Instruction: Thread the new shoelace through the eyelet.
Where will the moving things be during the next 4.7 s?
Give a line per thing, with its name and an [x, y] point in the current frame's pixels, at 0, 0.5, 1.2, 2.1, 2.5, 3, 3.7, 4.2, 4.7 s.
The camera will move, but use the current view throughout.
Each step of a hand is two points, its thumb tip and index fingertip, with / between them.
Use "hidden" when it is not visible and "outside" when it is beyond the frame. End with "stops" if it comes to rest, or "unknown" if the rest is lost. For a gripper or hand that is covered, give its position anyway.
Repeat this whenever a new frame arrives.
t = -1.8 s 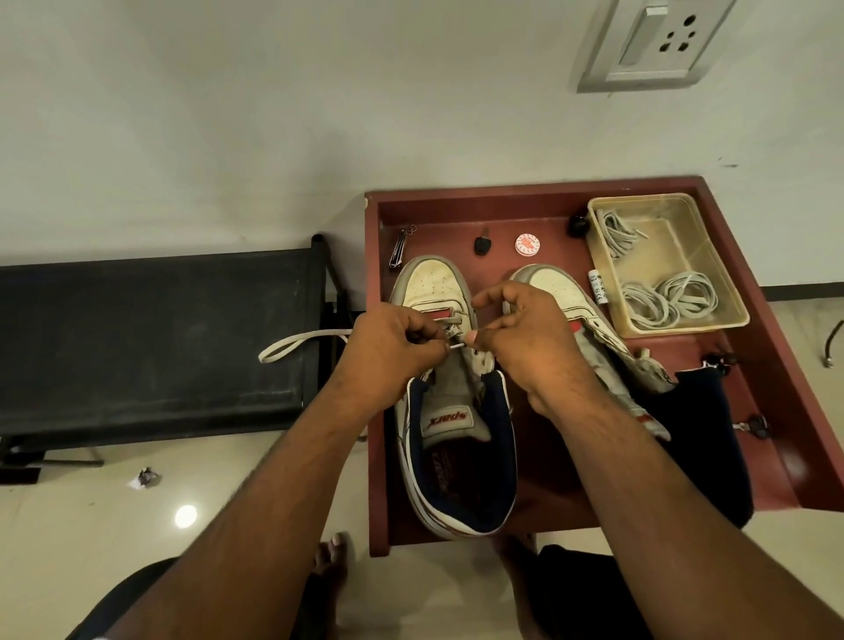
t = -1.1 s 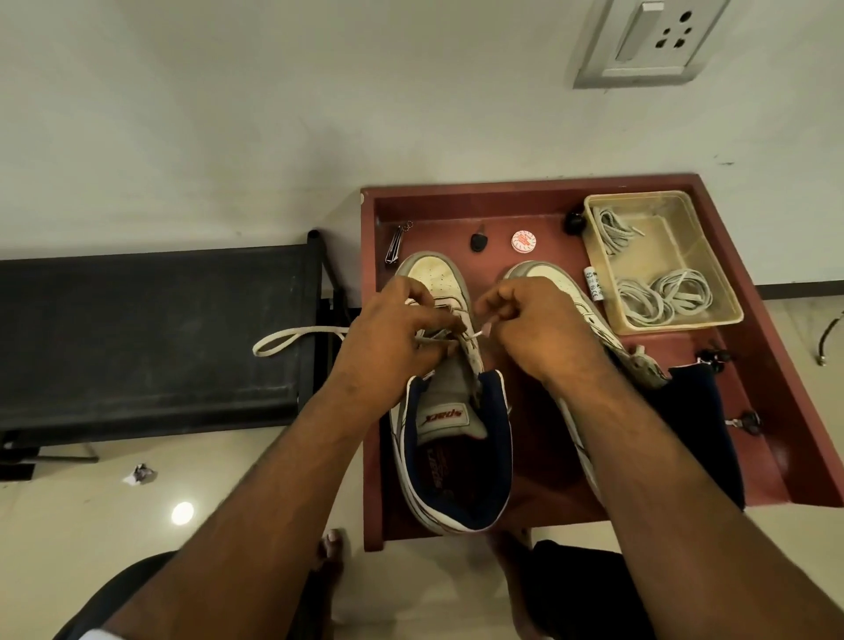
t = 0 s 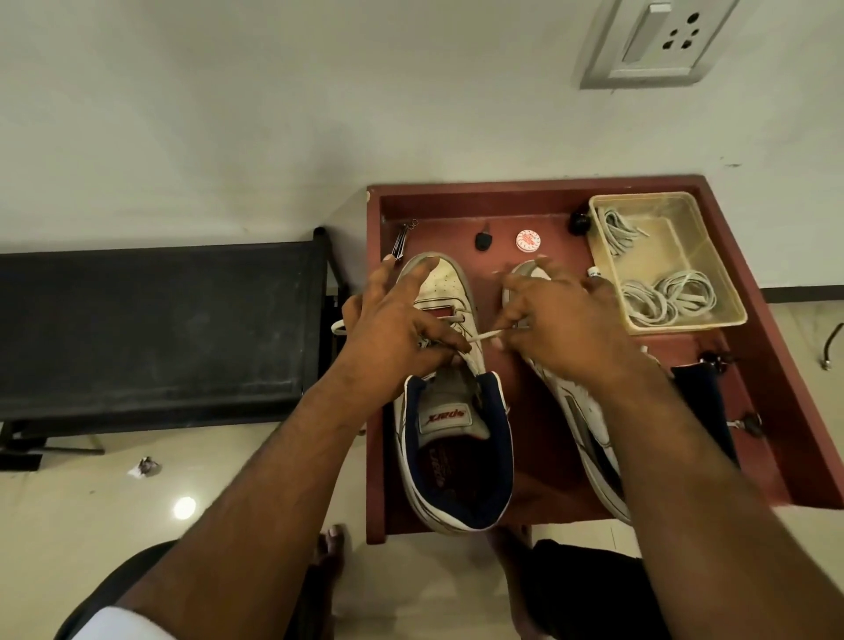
white sneaker with navy lining: [447, 399] [447, 399] [446, 399] [445, 398] [447, 396] [445, 372] stops
white flat shoelace: [477, 337] [473, 339] [493, 338] [470, 347] [463, 334] [455, 315] [493, 286] [450, 294] [452, 288]
left hand: [460, 360]/[475, 336] [459, 357]/[477, 335] [459, 359]/[465, 340] [456, 356]/[461, 342] [408, 306]/[418, 288] [399, 323]/[390, 326] [500, 332]/[502, 341] [434, 291]/[422, 330] [431, 294]/[427, 314]
right hand: [494, 339]/[492, 333] [480, 346]/[482, 346] [577, 330]/[581, 325] [473, 351]/[473, 350] [524, 324]/[528, 331] [526, 307]/[551, 328] [523, 224]/[527, 192] [454, 302]/[449, 293] [476, 294]/[470, 284]

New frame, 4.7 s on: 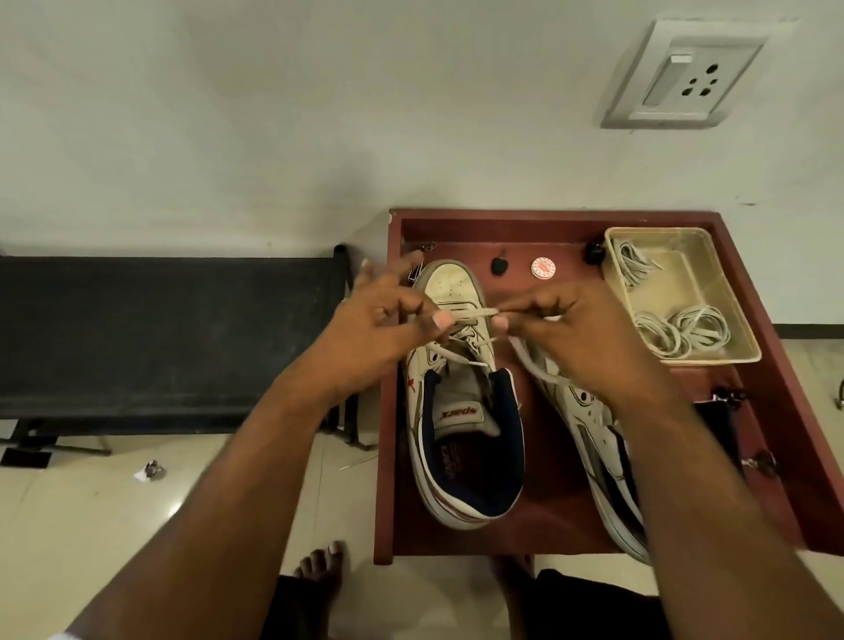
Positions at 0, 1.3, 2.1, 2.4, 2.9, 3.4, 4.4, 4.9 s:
white flat shoelace: [471, 315] [439, 349] [435, 353] [437, 349] [434, 344] [418, 356] [434, 352] [447, 344]
left hand: [450, 321]/[445, 339] [421, 352]/[420, 357] [421, 351]/[419, 357] [421, 351]/[419, 356] [423, 351]/[424, 358] [344, 360]/[358, 346] [354, 373]/[357, 378] [429, 360]/[439, 353]
right hand: [493, 322]/[488, 312] [449, 352]/[441, 359] [446, 355]/[437, 358] [454, 351]/[444, 356] [435, 352]/[430, 351] [449, 353]/[448, 333] [476, 343]/[492, 352] [478, 342]/[487, 348]

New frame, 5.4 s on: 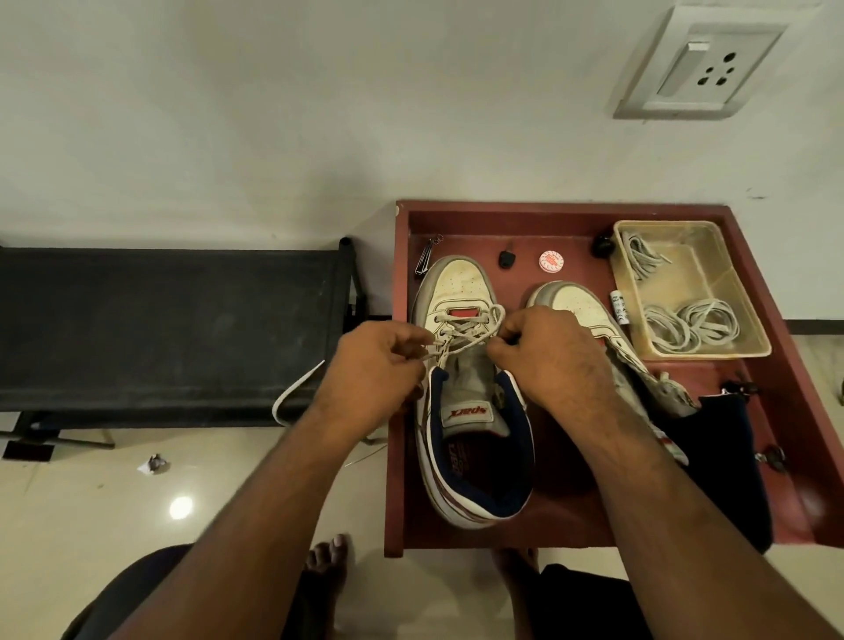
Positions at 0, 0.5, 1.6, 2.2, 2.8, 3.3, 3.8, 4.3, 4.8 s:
white flat shoelace: [456, 337] [439, 342] [449, 338] [470, 310] [464, 268] [466, 308] [469, 306] [471, 337] [478, 343]
left hand: [424, 358]/[435, 332] [392, 353]/[410, 337] [431, 332]/[428, 286] [435, 294]/[434, 305] [353, 250]/[362, 252] [409, 297]/[409, 294] [484, 319]/[486, 299] [470, 328]/[469, 328] [474, 349]/[481, 354]
right hand: [489, 335]/[497, 347] [486, 337]/[493, 345] [486, 347]/[490, 354] [521, 318]/[524, 328] [596, 284]/[591, 283] [558, 310]/[559, 313] [476, 303]/[483, 302] [486, 362]/[491, 337] [496, 360]/[502, 335]

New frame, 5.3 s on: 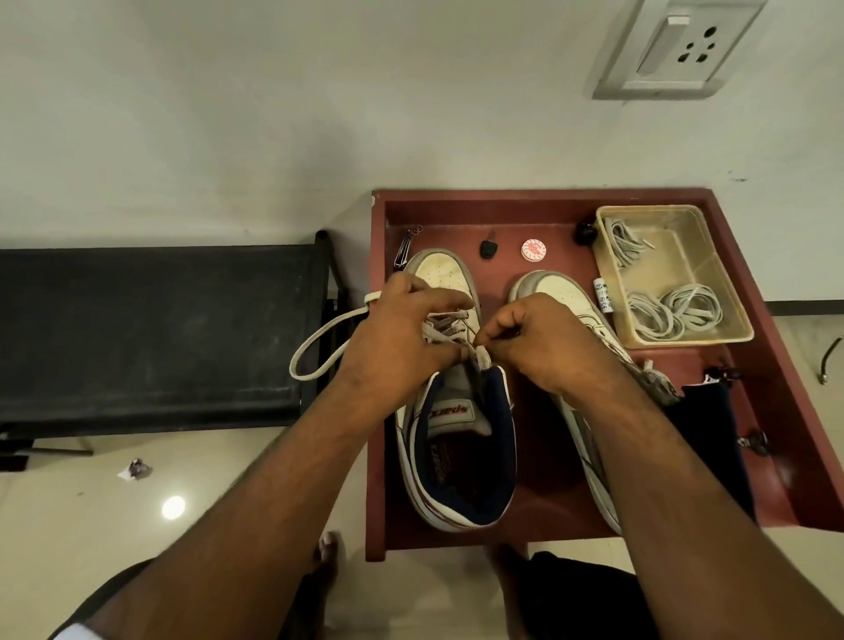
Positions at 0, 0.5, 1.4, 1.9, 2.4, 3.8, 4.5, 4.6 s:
white flat shoelace: [459, 335] [509, 345] [500, 348] [495, 349] [492, 350] [451, 338] [520, 250] [527, 245]
left hand: [467, 349]/[472, 307] [448, 354]/[503, 335] [456, 365]/[484, 350] [455, 369]/[476, 327] [453, 367]/[479, 351] [418, 349]/[404, 358] [495, 325]/[488, 308] [500, 348]/[503, 295]
right hand: [481, 347]/[470, 345] [584, 347]/[574, 331] [555, 351]/[570, 352] [529, 354]/[531, 360] [514, 352]/[520, 353] [497, 328]/[509, 335] [524, 266]/[504, 229] [524, 253]/[506, 207]

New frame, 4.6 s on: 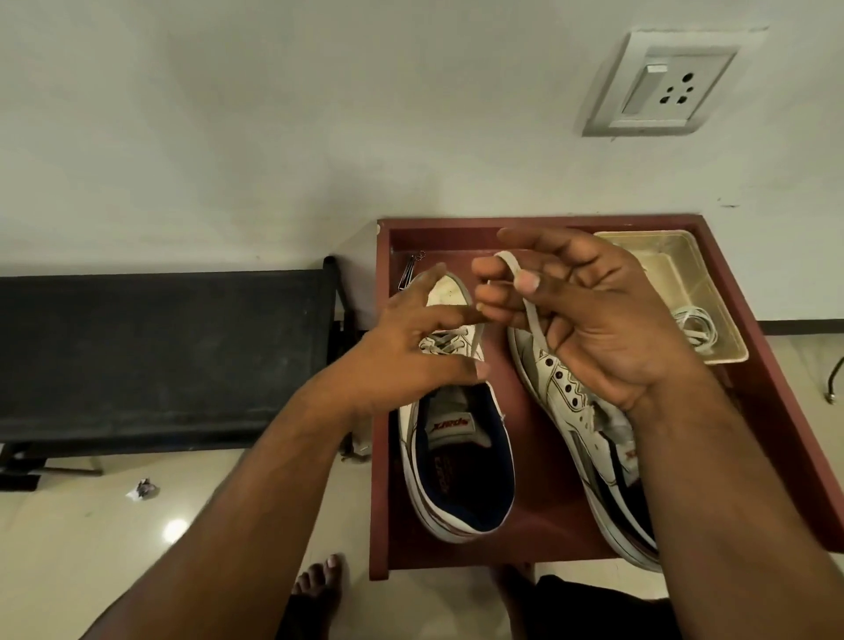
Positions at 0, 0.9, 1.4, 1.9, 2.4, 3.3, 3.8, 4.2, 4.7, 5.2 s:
white sneaker with navy lining: [451, 410] [451, 410] [451, 410] [451, 410] [451, 410] [444, 418] [467, 418] [455, 418] [480, 417] [483, 418]
white flat shoelace: [520, 276] [467, 297] [451, 331] [465, 315] [462, 341] [437, 358] [462, 359] [455, 362] [468, 348] [470, 355]
left hand: [497, 371]/[500, 320] [410, 302]/[443, 323] [427, 308]/[415, 344] [440, 323]/[418, 356] [476, 351]/[457, 372] [427, 393]/[422, 386] [447, 445]/[444, 397] [453, 425]/[439, 416] [486, 400]/[478, 390] [488, 389]/[492, 365]
right hand: [517, 283]/[499, 241] [573, 285]/[570, 260] [524, 305]/[515, 281] [570, 309]/[583, 255] [464, 363]/[455, 334] [454, 356]/[453, 356] [470, 365]/[472, 364] [471, 368]/[472, 363] [474, 358]/[467, 348] [481, 369]/[463, 358]

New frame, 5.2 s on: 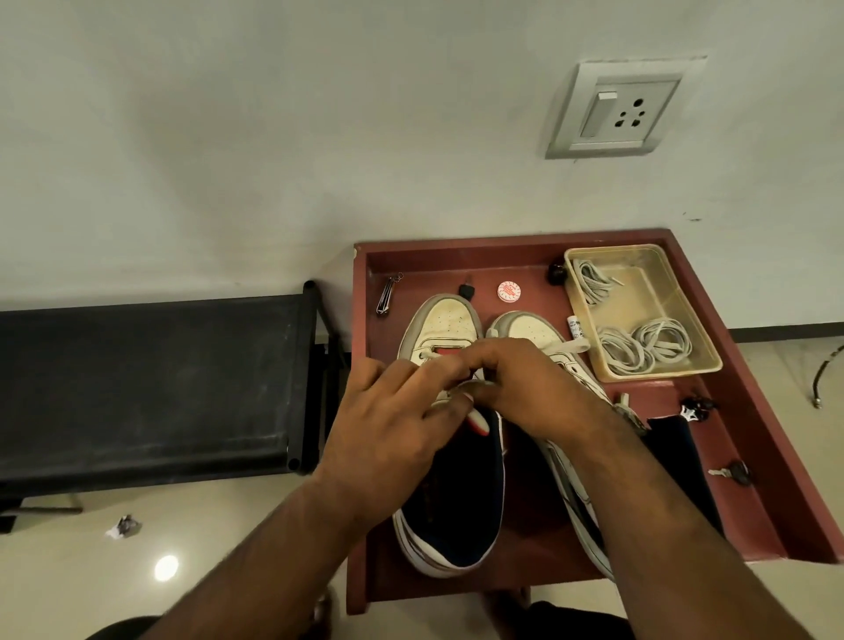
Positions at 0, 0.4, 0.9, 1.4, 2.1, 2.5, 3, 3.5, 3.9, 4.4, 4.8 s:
white sneaker with navy lining: [456, 439] [452, 441] [436, 431] [425, 441] [426, 439] [424, 440] [421, 442] [424, 437] stops
white flat shoelace: [444, 375] [448, 369] [433, 372] [418, 379] [407, 373] [442, 356] [401, 380] [405, 373] [401, 376] [339, 392] [403, 378]
left hand: [459, 409]/[464, 384] [460, 424]/[475, 396] [425, 390]/[432, 373] [413, 392]/[416, 384] [404, 358]/[401, 364] [429, 374]/[400, 393] [382, 404]/[385, 406] [386, 395]/[390, 395] [385, 397]/[399, 403] [227, 371]/[237, 375] [375, 399]/[398, 388]
right hand: [456, 389]/[438, 379] [445, 393]/[437, 388] [427, 386]/[431, 382] [410, 396]/[419, 390] [411, 390]/[408, 366] [465, 298]/[463, 286] [406, 387]/[406, 392] [400, 379]/[399, 385] [389, 392]/[391, 395] [397, 395]/[396, 382] [403, 396]/[399, 372]

